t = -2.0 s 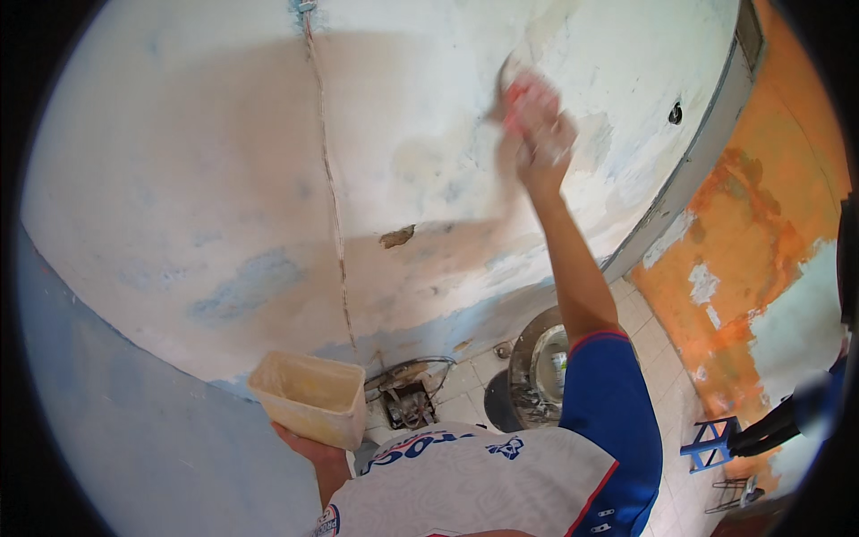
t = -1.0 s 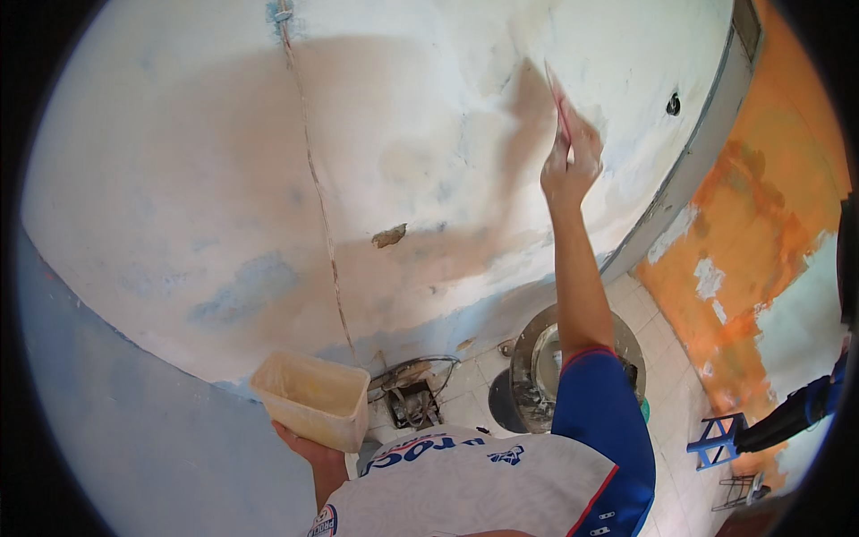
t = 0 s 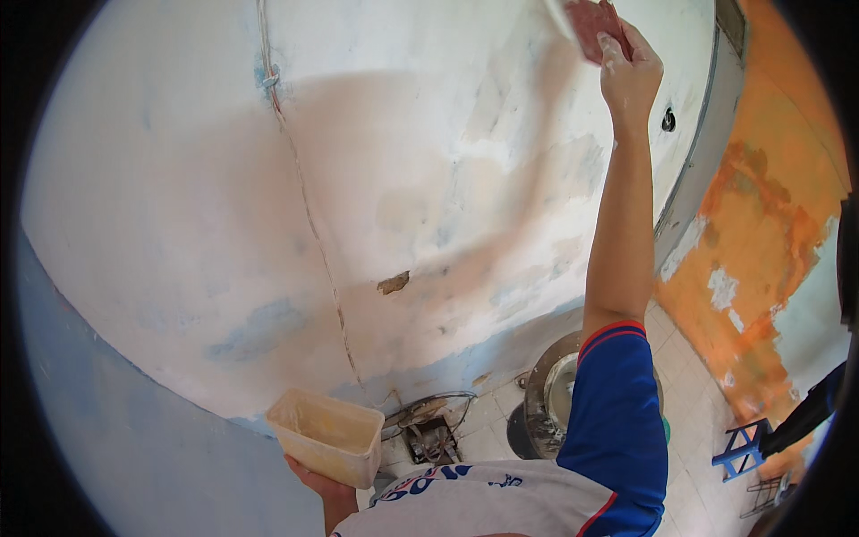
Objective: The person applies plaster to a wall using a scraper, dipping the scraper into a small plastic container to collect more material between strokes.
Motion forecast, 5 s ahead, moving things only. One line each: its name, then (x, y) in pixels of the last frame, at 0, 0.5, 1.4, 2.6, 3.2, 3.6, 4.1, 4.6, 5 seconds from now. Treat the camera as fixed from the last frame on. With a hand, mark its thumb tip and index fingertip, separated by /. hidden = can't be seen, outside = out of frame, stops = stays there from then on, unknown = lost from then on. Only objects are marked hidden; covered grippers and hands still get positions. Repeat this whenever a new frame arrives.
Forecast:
translucent rectangular plastic container: (326, 435) (336, 429) (354, 418) (333, 531) outside outside outside outside outside
red plastic scraper: (591, 27) (567, 112) (507, 123) (455, 490) outside outside outside outside outside
left hand: (288, 451)/(302, 421) (293, 441)/(310, 414) (309, 437)/(327, 409) outside/(295, 518) outside outside outside outside outside
right hand: (599, 44)/(602, 27) (579, 148)/(580, 135) (518, 158)/(501, 135) (482, 498)/(486, 455) outside outside outside outside outside

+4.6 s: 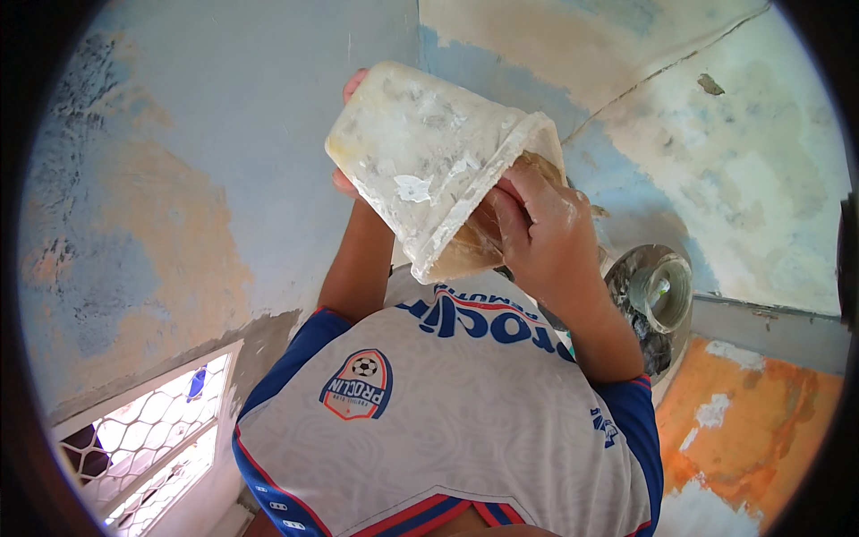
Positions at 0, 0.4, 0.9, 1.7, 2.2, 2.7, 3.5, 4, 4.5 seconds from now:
translucent rectangular plastic container: (440, 168) (442, 170) (464, 164) (486, 164) (477, 162) (470, 132) (447, 54) (429, 31) (423, 26)
red plastic scraper: (503, 195) (496, 195) (513, 203) (582, 221) (602, 205) (639, 147) (642, 30) (635, 40) (643, 43)
left hand: (328, 195)/(374, 82) (335, 165)/(407, 78) (359, 154)/(415, 83) (407, 140)/(455, 96) (377, 135)/(434, 104) (404, 122)/(439, 105) (400, 32)/(430, 33) (392, 3)/(422, 8) (390, 0)/(421, 7)
right hand: (495, 195)/(487, 172) (507, 188)/(502, 159) (523, 207)/(525, 167) (621, 217)/(624, 178) (637, 215)/(636, 176) (658, 166)/(653, 136) (626, 36)/(644, 26) (611, 33)/(633, 24) (606, 44)/(629, 32)

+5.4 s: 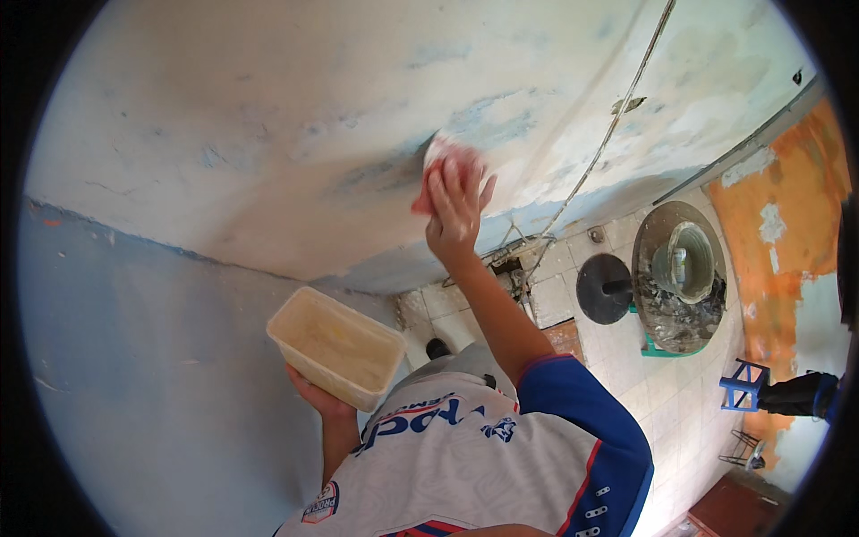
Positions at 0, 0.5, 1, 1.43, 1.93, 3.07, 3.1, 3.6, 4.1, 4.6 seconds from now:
translucent rectangular plastic container: (336, 346) (332, 348) (331, 355) (329, 358) (328, 361) (327, 368) (326, 369) (323, 366) (320, 363) (330, 348)
red plastic scraper: (448, 170) (458, 176) (512, 164) (508, 166) (540, 143) (431, 208) (452, 200) (526, 163) (551, 136) (536, 130)
left hand: (287, 362)/(307, 328) (287, 362)/(306, 331) (286, 371)/(302, 339) (285, 372)/(302, 340) (283, 375)/(299, 344) (282, 384)/(298, 354) (281, 385)/(297, 354) unknown
right hand: (454, 190)/(443, 156) (459, 192)/(455, 158) (496, 181)/(508, 150) (479, 190)/(492, 162) (505, 169)/(524, 142) (434, 215)/(421, 198) (444, 214)/(434, 196) (506, 176)/(518, 154) (533, 152)/(556, 128) (506, 154)/(526, 127)

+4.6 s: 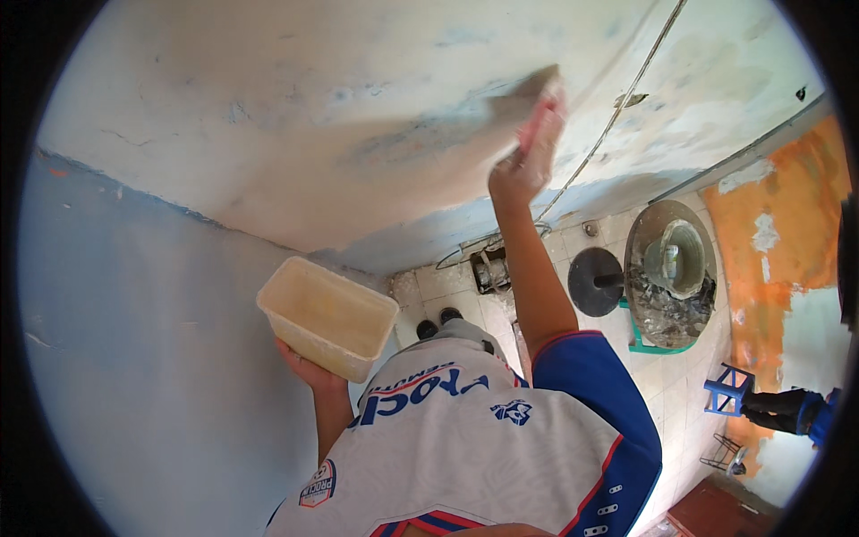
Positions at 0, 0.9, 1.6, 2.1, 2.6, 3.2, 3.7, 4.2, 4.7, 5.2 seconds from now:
translucent rectangular plastic container: (327, 317) (328, 308) (297, 317) (307, 309) (316, 295) (338, 280) (333, 310) (330, 321) (336, 330) (339, 330)
red plastic scraper: (542, 115) (484, 178) (345, 298) (335, 312) (337, 312) (449, 215) (497, 202) (472, 150) (444, 165) (424, 190)
left hand: (278, 335)/(296, 303) (270, 335)/(286, 280) (229, 370)/(203, 286) (241, 370)/(216, 285) (237, 353)/(233, 271) (255, 325)/(271, 268) (268, 335)/(286, 291) (267, 339)/(288, 300) (273, 344)/(296, 308) (275, 344)/(297, 310)
right hand: (512, 136)/(534, 112) (509, 194)/(522, 162) (376, 303)/(340, 287) (345, 305)/(316, 288) (355, 307)/(323, 288) (483, 222)/(477, 178) (500, 215)/(489, 205) (453, 172)/(463, 143) (432, 187)/(428, 164) (426, 202)/(423, 175)

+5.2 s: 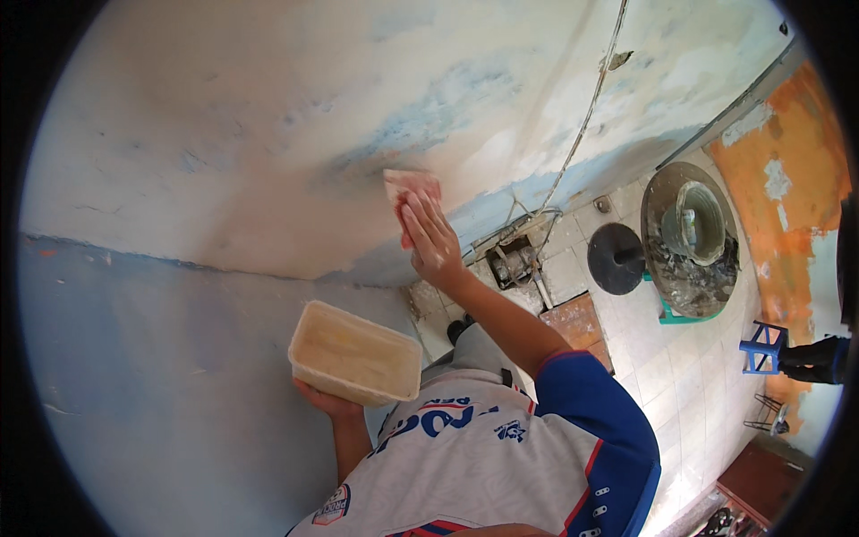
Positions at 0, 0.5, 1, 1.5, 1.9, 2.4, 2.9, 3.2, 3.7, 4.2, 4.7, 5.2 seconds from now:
red plastic scraper: (412, 199) (445, 182) (508, 149) (543, 107) (523, 143) (535, 114) (515, 116) (525, 161) (549, 112) (532, 90) (499, 87) (472, 137)
right hand: (417, 211)/(407, 183) (439, 211)/(441, 180) (479, 172)/(503, 141) (510, 136)/(537, 105) (505, 163)/(520, 129) (505, 151)/(524, 115) (503, 145)/(512, 109) (511, 174)/(533, 144) (525, 142)/(546, 108) (500, 130)/(523, 89) (479, 131)/(494, 92) (456, 180)/(463, 143)

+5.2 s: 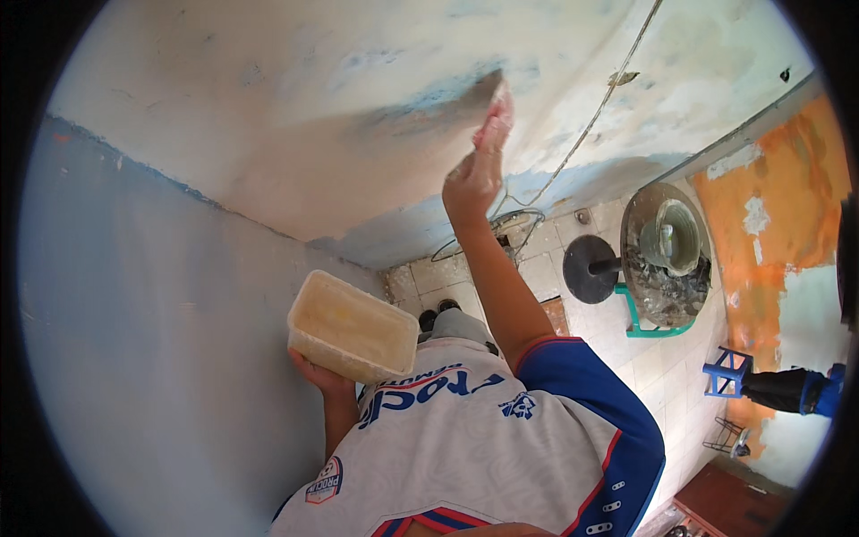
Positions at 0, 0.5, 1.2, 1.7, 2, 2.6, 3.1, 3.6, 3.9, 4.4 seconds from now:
translucent rectangular plastic container: (353, 328) (350, 327) (346, 262) (431, 263) (491, 260) (496, 271) (453, 261) (372, 290) (336, 299) (331, 325)
red plastic scraper: (494, 118) (461, 104) (469, 218) (496, 240) (539, 251) (567, 282) (572, 222) (509, 195) (490, 154) (438, 151)
left hand: (288, 348)/(307, 312) (287, 347)/(306, 311) (263, 303)/(282, 243) (328, 332)/(329, 207) (406, 356)/(376, 202) (417, 354)/(401, 234) (376, 311)/(378, 248) (300, 318)/(320, 277) (264, 327)/(285, 285) (265, 348)/(284, 308)
right hand: (472, 154)/(487, 121) (448, 136)/(454, 101) (512, 227)/(514, 171) (526, 259)/(507, 238) (542, 243)/(532, 227) (575, 269)/(562, 251) (599, 195)/(580, 179) (527, 200)/(519, 182) (484, 177)/(495, 151) (433, 182)/(424, 154)

